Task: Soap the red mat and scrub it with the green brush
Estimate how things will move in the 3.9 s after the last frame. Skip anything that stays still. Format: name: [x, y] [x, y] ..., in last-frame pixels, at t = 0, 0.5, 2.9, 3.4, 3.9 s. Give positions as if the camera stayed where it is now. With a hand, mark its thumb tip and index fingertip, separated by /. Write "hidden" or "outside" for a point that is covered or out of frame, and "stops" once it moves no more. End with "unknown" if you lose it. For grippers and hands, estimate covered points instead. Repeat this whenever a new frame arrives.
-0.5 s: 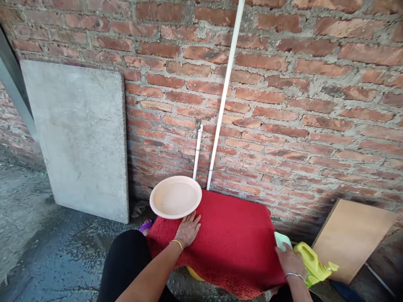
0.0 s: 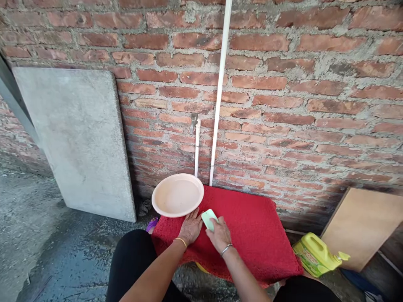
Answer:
light green scrub brush: [210, 221] [249, 223] [248, 224] [217, 210] [264, 226]
left hand: [201, 220]/[203, 212] [202, 220]/[203, 213] [191, 266]/[188, 266] [201, 228]/[202, 218] [196, 224]/[198, 216]
right hand: [210, 230]/[212, 219] [247, 229]/[250, 222] [244, 228]/[246, 222] [217, 218]/[219, 210] [248, 233]/[248, 227]

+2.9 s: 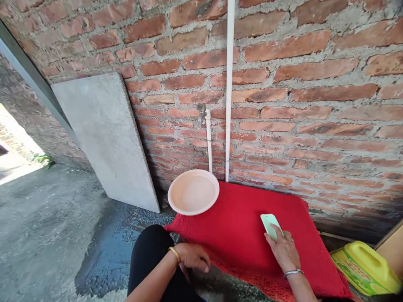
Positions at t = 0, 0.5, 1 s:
light green scrub brush: [272, 226] [235, 209] [293, 232]
left hand: [209, 265]/[206, 263] [219, 226]/[220, 215] [213, 221]/[215, 213]
right hand: [267, 231]/[270, 224] [235, 217]/[237, 208] [272, 238]/[273, 231]

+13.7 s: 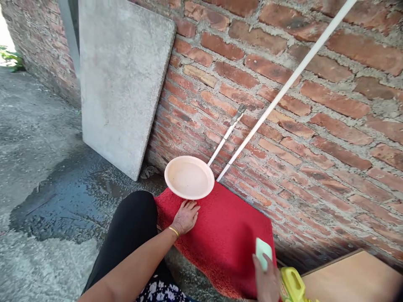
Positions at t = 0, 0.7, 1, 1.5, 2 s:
light green scrub brush: [264, 253] [266, 263] [250, 244] [219, 220] [260, 246]
left hand: [196, 212]/[200, 207] [189, 207]/[196, 203] stops
right hand: [257, 257]/[258, 255] [258, 272]/[256, 265] [245, 249]/[249, 245] [216, 227]/[220, 222] [251, 249]/[253, 246]

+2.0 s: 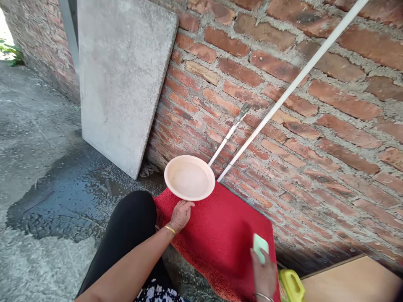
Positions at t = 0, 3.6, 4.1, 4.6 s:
light green scrub brush: [261, 248] [274, 253] [218, 207] [266, 240]
left hand: [186, 207]/[194, 206] [190, 199]/[195, 183] stops
right hand: [251, 252]/[253, 248] [265, 248]/[271, 251] [215, 212]/[218, 208] [260, 237]/[262, 238]

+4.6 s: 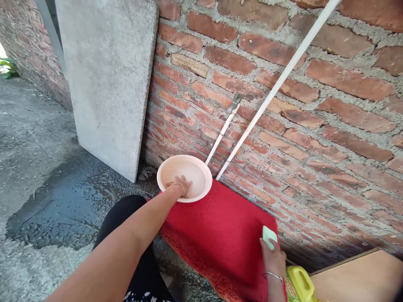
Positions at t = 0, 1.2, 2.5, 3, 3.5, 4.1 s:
light green scrub brush: [269, 238] [220, 200] [250, 213] [231, 199] [257, 214] [216, 187]
right hand: [263, 236]/[265, 236] [216, 206]/[220, 202] [245, 214]/[249, 213] [227, 203]/[231, 200] [251, 214]/[255, 214] [212, 192]/[215, 189]

